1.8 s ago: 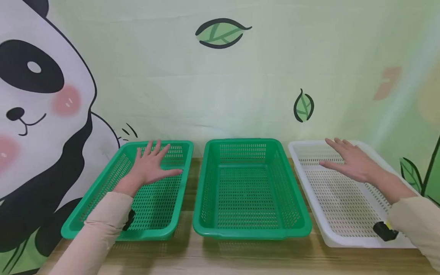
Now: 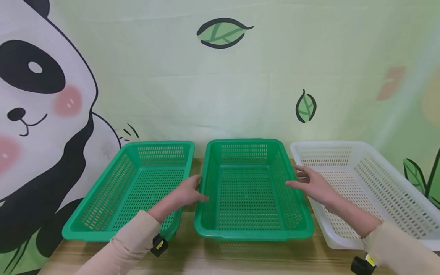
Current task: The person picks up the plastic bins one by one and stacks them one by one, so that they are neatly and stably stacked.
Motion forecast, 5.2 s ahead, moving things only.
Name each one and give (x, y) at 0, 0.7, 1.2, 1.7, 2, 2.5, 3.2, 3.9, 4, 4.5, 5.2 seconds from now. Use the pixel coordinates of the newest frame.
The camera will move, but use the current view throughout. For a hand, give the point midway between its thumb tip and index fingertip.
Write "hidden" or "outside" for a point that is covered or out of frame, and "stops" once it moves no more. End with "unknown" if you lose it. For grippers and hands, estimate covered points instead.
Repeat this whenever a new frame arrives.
green perforated plastic bin: (249, 190) (246, 191) (244, 191) (241, 184) (236, 179) (222, 169) (195, 162) (171, 167) (165, 168) (151, 171) (135, 169)
left hand: (204, 182) (201, 187) (197, 183) (190, 175) (183, 170) (169, 162) (141, 156) (120, 159) (115, 160) (106, 165) (90, 158)
right hand: (283, 171) (285, 181) (284, 182) (283, 173) (279, 168) (270, 158) (245, 154) (226, 157) (221, 158) (207, 162) (192, 163)

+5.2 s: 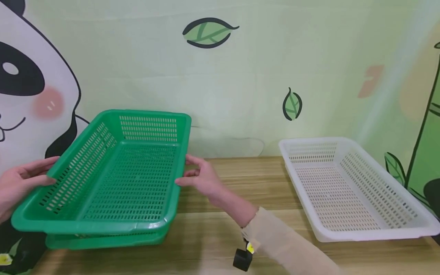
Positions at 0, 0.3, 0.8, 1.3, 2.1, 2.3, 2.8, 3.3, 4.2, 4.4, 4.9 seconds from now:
green perforated plastic bin: (122, 172) (119, 170) (124, 180) (130, 187) (133, 193) (133, 195) (134, 196) (135, 197) (142, 195) (145, 195) (152, 193)
green perforated plastic bin: (129, 196) (129, 196) (129, 196) (129, 196) (129, 196) (129, 196) (129, 196) (135, 199) (141, 198) (144, 198) (151, 196)
left hand: (73, 163) (70, 163) (78, 175) (85, 184) (91, 192) (91, 192) (93, 193) (93, 192) (100, 193) (103, 192) (109, 191)
right hand: (181, 164) (178, 164) (179, 168) (183, 173) (185, 178) (185, 179) (184, 181) (186, 182) (190, 184) (193, 185) (198, 184)

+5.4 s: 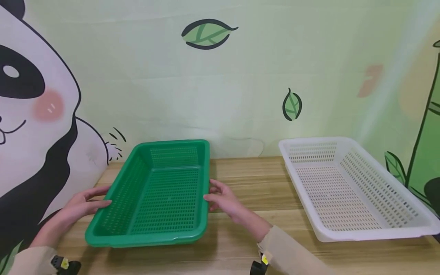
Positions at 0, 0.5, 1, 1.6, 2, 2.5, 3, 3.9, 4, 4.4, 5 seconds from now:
green perforated plastic bin: (159, 192) (169, 191) (176, 189) (179, 189) stops
green perforated plastic bin: (159, 196) (169, 194) (176, 192) (179, 192) hidden hidden hidden hidden hidden hidden hidden
left hand: (118, 190) (127, 186) (134, 185) (138, 184) (138, 175) (173, 163) (218, 164) (269, 170) (274, 172) (285, 181) (296, 190)
right hand: (205, 184) (213, 184) (219, 184) (222, 183) (229, 179) (247, 164) (274, 152) (321, 149) (329, 151) (358, 158) (380, 173)

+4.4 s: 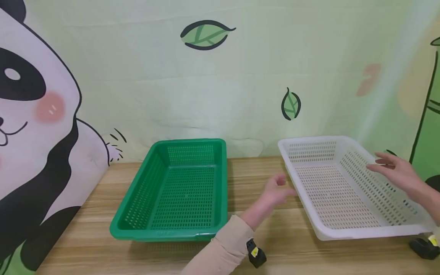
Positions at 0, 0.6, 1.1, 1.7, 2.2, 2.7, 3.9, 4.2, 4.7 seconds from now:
white perforated plastic bin: (339, 186) (339, 186) (339, 186) (339, 186) (334, 180) (323, 173) (280, 162) (282, 163) (270, 156)
left hand: (284, 181) (295, 190) (295, 189) (296, 190) (289, 185) (276, 178) (222, 163) (223, 164) (208, 158)
right hand: (358, 157) (379, 172) (381, 179) (381, 177) (373, 170) (363, 163) (321, 156) (321, 155) (310, 149)

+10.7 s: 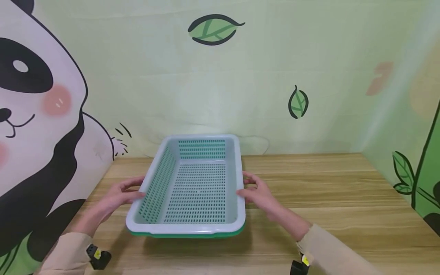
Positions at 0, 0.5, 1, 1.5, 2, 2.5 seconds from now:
green perforated plastic bin: (194, 191) (204, 191) (213, 190) (221, 190) (230, 189) (237, 190)
white perforated plastic bin: (194, 184) (204, 184) (212, 183) (221, 183) (229, 183) (236, 183)
left hand: (149, 181) (158, 182) (167, 182) (177, 183) (184, 182) (192, 182)
right hand: (235, 179) (245, 179) (254, 178) (263, 177) (270, 177) (278, 177)

